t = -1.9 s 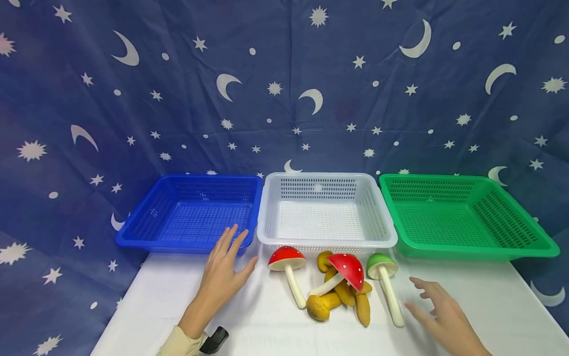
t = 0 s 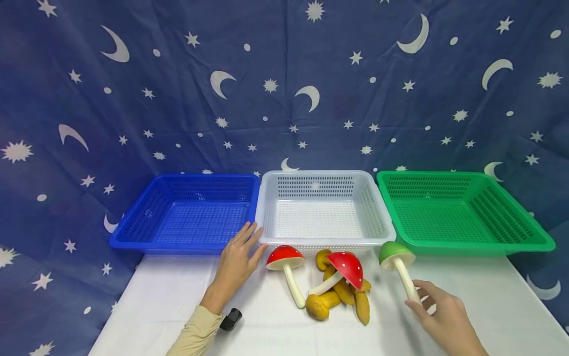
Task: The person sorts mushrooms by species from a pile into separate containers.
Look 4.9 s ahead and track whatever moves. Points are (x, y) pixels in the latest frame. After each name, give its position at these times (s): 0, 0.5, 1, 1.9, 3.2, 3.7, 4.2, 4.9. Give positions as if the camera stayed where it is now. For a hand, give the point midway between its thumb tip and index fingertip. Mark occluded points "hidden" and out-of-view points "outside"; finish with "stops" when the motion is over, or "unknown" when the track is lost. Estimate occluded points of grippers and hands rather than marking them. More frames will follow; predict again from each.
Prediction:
green-capped mushroom with white stem: (402, 270) (412, 254) (421, 238) (421, 210) (413, 206) (408, 210) (407, 212) (405, 215)
right hand: (405, 294) (416, 277) (424, 258) (423, 225) (413, 216) (410, 219) unknown

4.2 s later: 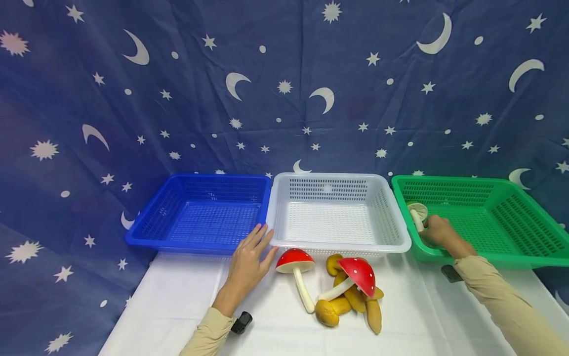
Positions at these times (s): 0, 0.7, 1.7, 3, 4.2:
yellow-brown mushroom: (373, 311) (373, 311) (373, 311) (377, 305) (402, 285)
red white-spotted mushroom with domed cap: (353, 279) (353, 279) (353, 279) (353, 279) (377, 305)

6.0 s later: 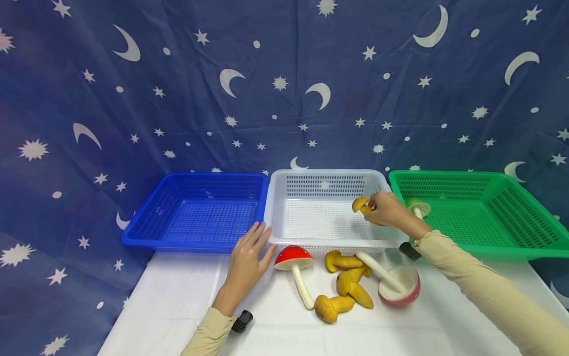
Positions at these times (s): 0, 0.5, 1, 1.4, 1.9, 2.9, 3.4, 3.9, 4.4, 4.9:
yellow-brown mushroom: (365, 208) (357, 220) (355, 227) (360, 225) stops
right hand: (368, 213) (360, 226) (360, 228) (364, 223) (367, 230) (355, 275) (343, 298) (334, 309) (334, 315) (336, 307)

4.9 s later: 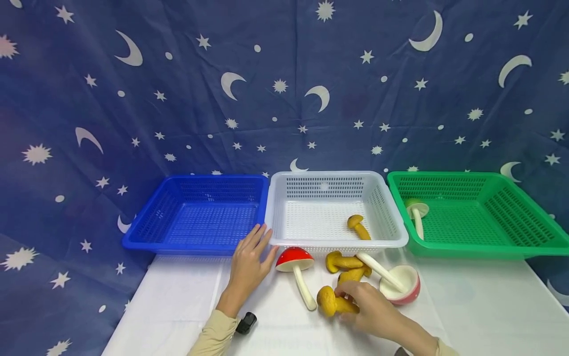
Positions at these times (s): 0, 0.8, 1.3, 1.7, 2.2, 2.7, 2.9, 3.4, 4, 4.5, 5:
yellow-brown mushroom: (334, 304) (329, 260) (324, 239) (316, 231) (308, 224) (302, 224) (302, 227) (301, 231) stops
right hand: (337, 306) (331, 263) (327, 245) (319, 236) (311, 228) (306, 230) (305, 231) (303, 234) (303, 232) (305, 231) (313, 229)

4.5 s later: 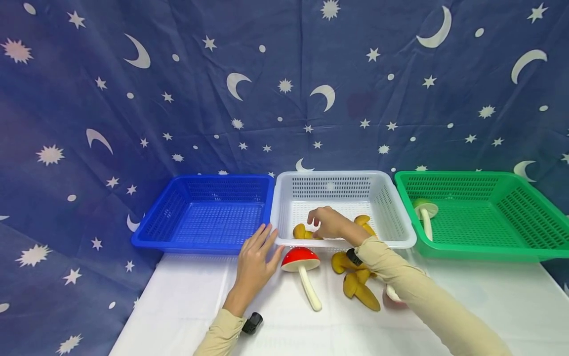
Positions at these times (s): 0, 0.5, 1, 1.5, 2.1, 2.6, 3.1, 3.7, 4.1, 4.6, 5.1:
yellow-brown mushroom: (361, 292) (361, 292) (361, 292) (361, 292) (361, 292) (361, 292) (361, 292) (355, 293) (354, 294) (353, 287) (354, 263)
right hand: (311, 231) (318, 229) (325, 232) (330, 240) (336, 253) (346, 269) (352, 284) (352, 290) (353, 292) (351, 283) (351, 263)

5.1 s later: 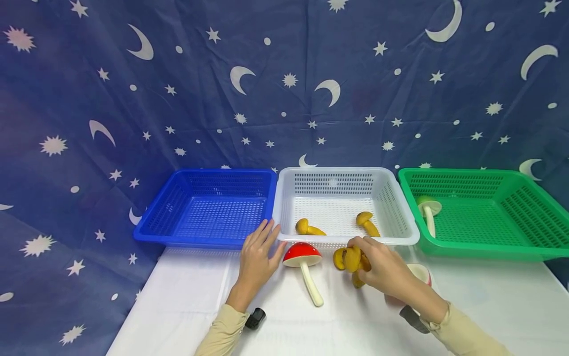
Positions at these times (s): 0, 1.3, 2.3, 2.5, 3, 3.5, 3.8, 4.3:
yellow-brown mushroom: (357, 260) (345, 223) (340, 223) (339, 225) (338, 228) stops
right hand: (354, 260) (343, 222) (340, 222) (337, 225) (334, 227) (339, 225) stops

